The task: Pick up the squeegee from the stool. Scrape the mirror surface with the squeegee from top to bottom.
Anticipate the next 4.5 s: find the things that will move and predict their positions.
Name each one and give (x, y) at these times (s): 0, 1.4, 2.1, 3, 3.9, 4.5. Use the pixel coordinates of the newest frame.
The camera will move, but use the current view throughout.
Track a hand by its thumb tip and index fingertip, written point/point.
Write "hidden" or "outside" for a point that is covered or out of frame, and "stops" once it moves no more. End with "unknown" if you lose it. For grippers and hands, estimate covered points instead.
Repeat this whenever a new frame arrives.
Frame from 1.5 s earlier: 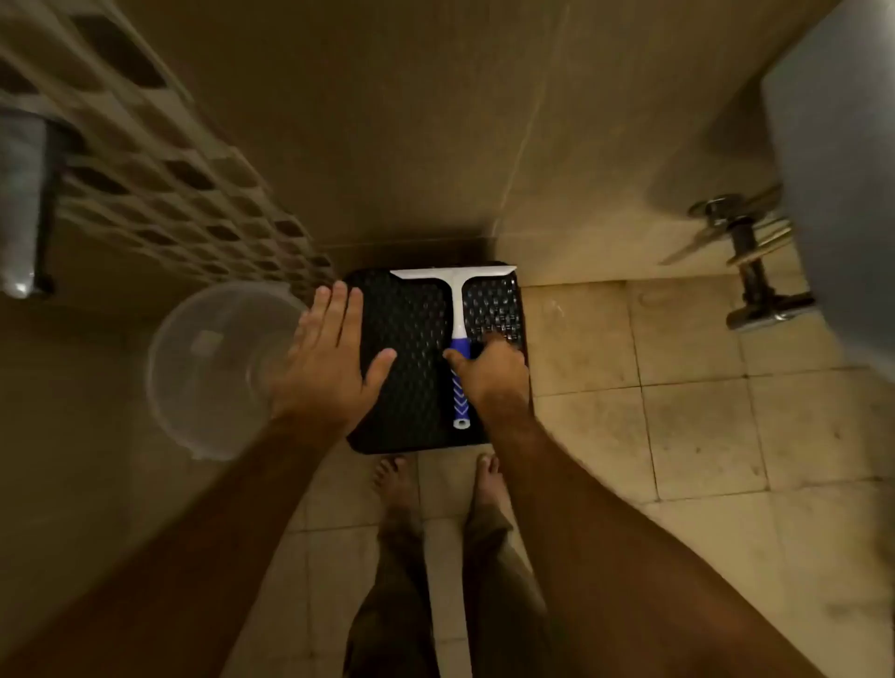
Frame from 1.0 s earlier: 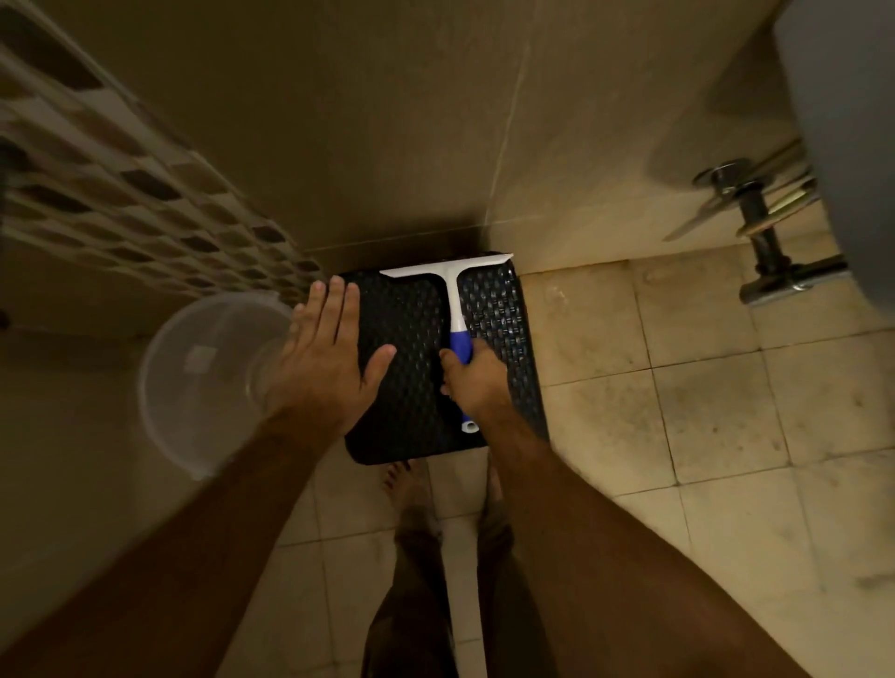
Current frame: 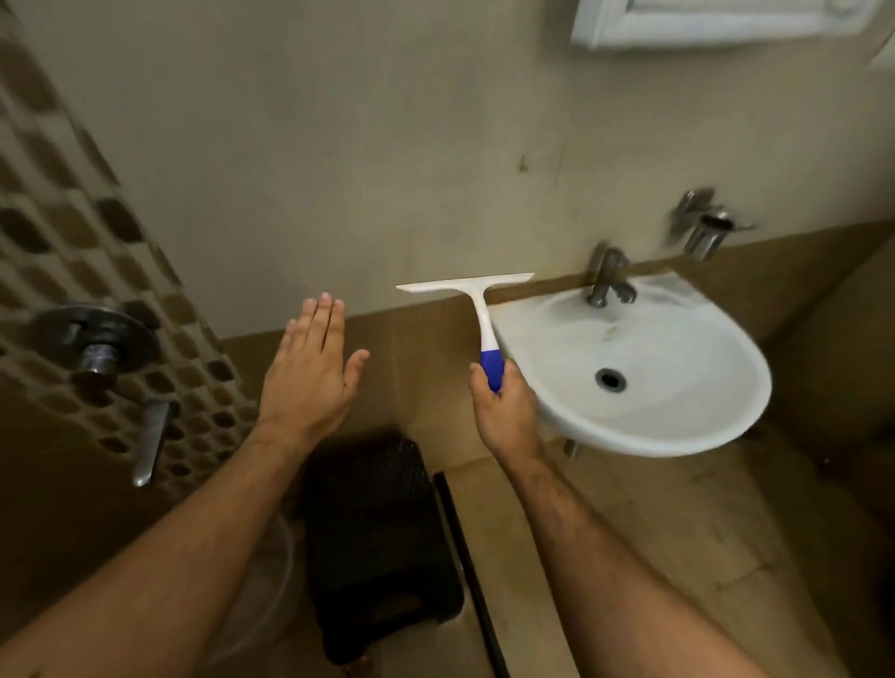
white squeegee with blue handle: (487, 328) outside outside outside outside outside
left hand: (361, 347)/(333, 302) outside outside outside outside outside
right hand: (476, 365)/(482, 380) outside outside outside outside outside

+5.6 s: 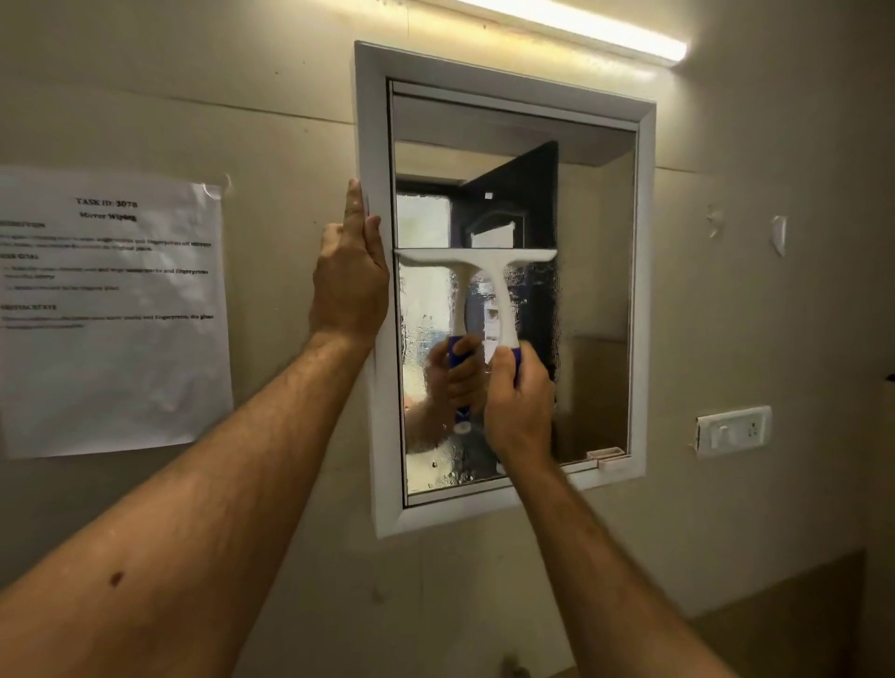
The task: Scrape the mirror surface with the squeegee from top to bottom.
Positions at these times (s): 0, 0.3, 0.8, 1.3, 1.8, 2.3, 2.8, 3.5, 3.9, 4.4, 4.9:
white squeegee with blue handle: (508, 313) (505, 283) (509, 299) (513, 309) (515, 309) (509, 337) (512, 357) (511, 429) (506, 392) (509, 413) (507, 411)
left hand: (369, 221)/(346, 180) (370, 220)/(347, 179) (368, 218)/(345, 180) (367, 219)/(344, 181) (371, 219)/(346, 180) (373, 229)/(357, 227) (371, 252)/(359, 243) (371, 260)/(360, 243) (371, 262)/(359, 244) (371, 260)/(364, 253) (371, 261)/(363, 252)
right hand: (504, 344)/(490, 363) (504, 312)/(487, 327) (507, 329)/(494, 348) (507, 338)/(494, 362) (512, 338)/(499, 362) (510, 368)/(492, 393) (512, 383)/(493, 415) (507, 464)/(492, 489) (504, 425)/(487, 451) (505, 445)/(487, 471) (506, 443)/(488, 466)

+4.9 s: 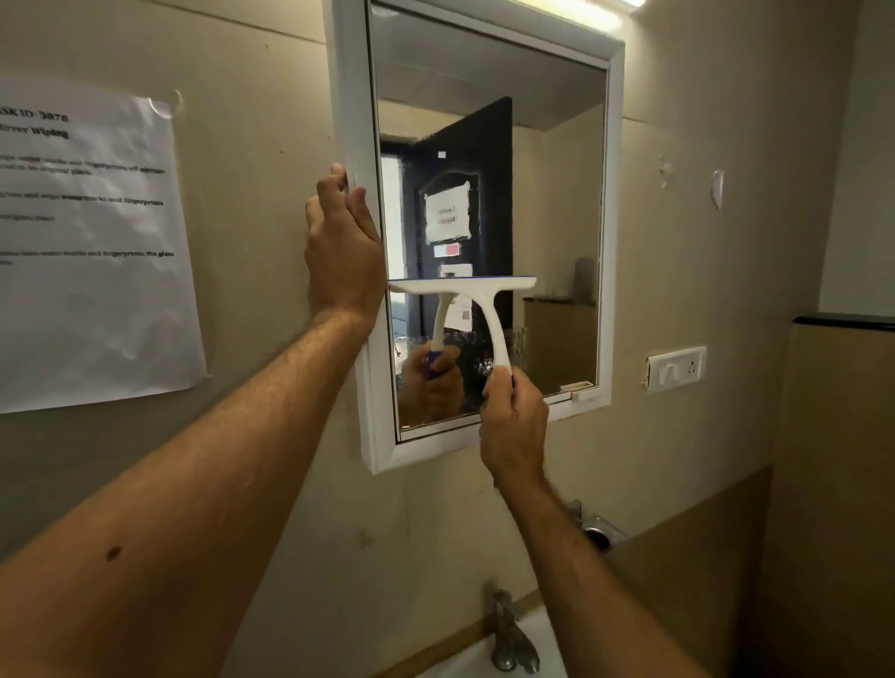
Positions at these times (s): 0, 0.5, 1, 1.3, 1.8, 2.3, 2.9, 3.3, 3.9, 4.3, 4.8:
white squeegee with blue handle: (498, 340) (500, 374) (500, 395) (500, 434) (498, 427) (504, 423) (503, 448) (503, 429) (502, 445) (508, 409) (501, 362)
left hand: (356, 187)/(343, 180) (352, 212)/(335, 183) (354, 239)/(331, 204) (356, 243)/(331, 206) (358, 276)/(339, 240) (355, 286)/(338, 251) (357, 287)/(339, 252) stops
right hand: (498, 369)/(481, 393) (499, 406)/(482, 431) (504, 430)/(490, 456) (500, 468)/(487, 494) (499, 465)/(485, 492) (504, 458)/(491, 483) (505, 483)/(491, 510) (508, 464)/(491, 490) (505, 478)/(490, 505) (510, 442)/(492, 467) (500, 392)/(481, 421)

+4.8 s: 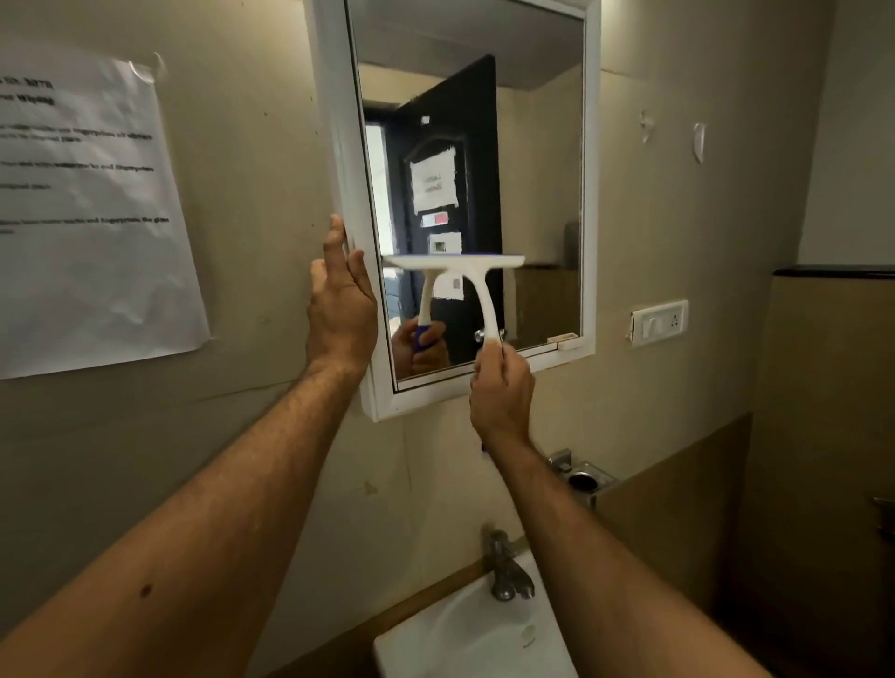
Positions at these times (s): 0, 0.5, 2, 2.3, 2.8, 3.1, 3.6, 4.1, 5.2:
white squeegee with blue handle: (488, 312) (491, 310) (475, 174) (475, 120) (485, 164) (482, 85) (511, 81) (511, 116) (528, 209)
left hand: (353, 250)/(330, 214) (354, 250)/(335, 214) (352, 192)/(338, 184) (353, 193)/(338, 185) (352, 194)/(339, 187) (357, 189)/(338, 185) (358, 115)/(335, 96) (348, 69)/(316, 22) (338, 77)/(311, 37)
right hand: (488, 339)/(472, 368) (492, 338)/(478, 370) (477, 200)/(461, 229) (483, 151)/(461, 174) (491, 187)/(471, 204) (489, 101)/(466, 114) (525, 111)/(496, 130) (521, 140)/(497, 158) (536, 234)/(515, 259)

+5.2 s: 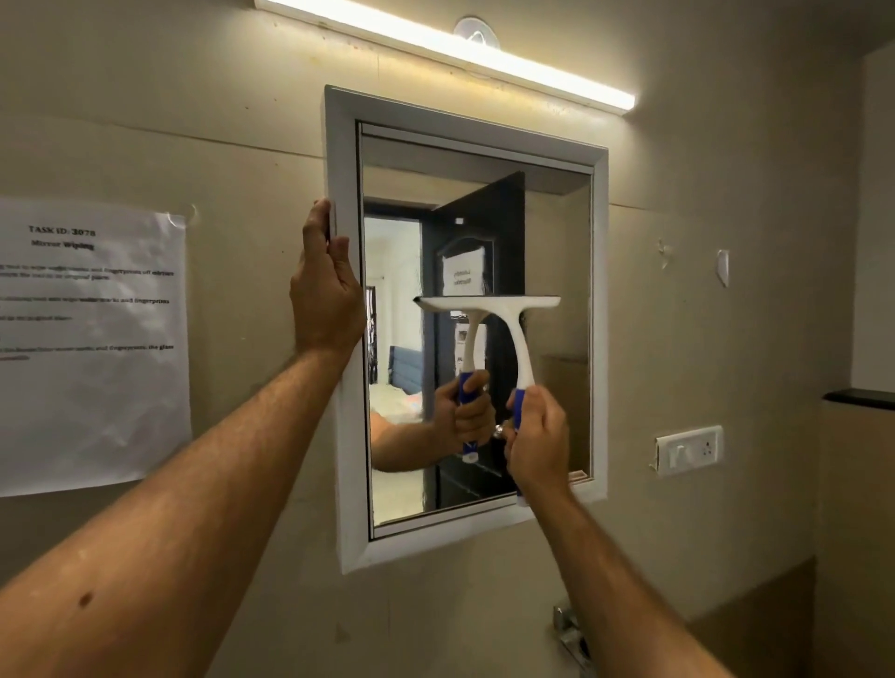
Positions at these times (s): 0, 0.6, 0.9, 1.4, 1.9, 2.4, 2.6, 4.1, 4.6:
white squeegee with blue handle: (523, 356) (513, 332) (515, 326) (528, 342) (527, 361) (514, 360) (504, 418) (471, 373) (470, 387)
left hand: (339, 235)/(320, 201) (342, 242)/(319, 204) (340, 242)/(318, 203) (342, 246)/(319, 207) (340, 256)/(321, 221) (338, 261)/(319, 226) (337, 260)/(318, 225) (333, 264)/(318, 232) (332, 265)/(315, 234)
right hand: (530, 385)/(508, 406) (521, 360)/(496, 381) (524, 357)/(499, 373) (537, 369)/(513, 390) (537, 387)/(513, 409) (524, 388)/(502, 409) (513, 453)/(494, 476) (477, 404)/(458, 428) (477, 420)/(457, 444)

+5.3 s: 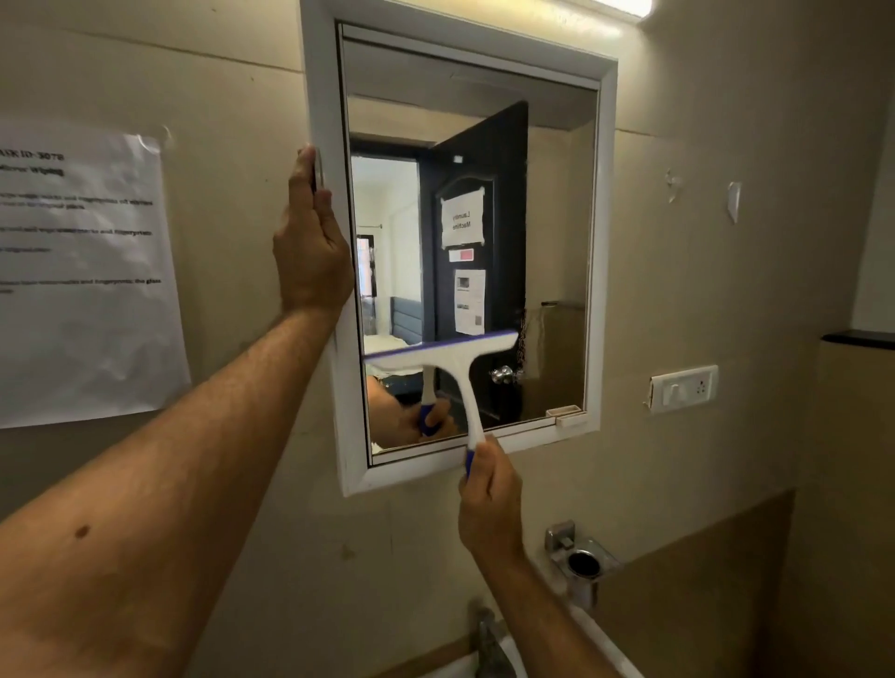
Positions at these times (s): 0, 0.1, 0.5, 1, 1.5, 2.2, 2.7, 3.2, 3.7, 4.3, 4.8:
white squeegee with blue handle: (471, 410) (475, 407) (474, 411) (517, 380) (529, 368) (538, 436) (526, 426) (541, 408) (549, 400) (544, 352) (538, 343)
left hand: (318, 190)/(298, 155) (319, 191)/(299, 156) (321, 193)/(301, 155) (319, 192)/(301, 157) (322, 213)/(304, 176) (323, 243)/(308, 206) (324, 260)/(309, 222) (339, 259)/(309, 224) stops
right hand: (479, 445)/(461, 464) (484, 440)/(467, 459) (482, 445)/(466, 465) (525, 413)/(504, 432) (538, 399)/(518, 418) (547, 467)/(531, 487) (536, 454)/(519, 473) (551, 441)/(534, 455) (558, 430)/(540, 447) (554, 381)/(535, 396) (549, 371)/(527, 393)

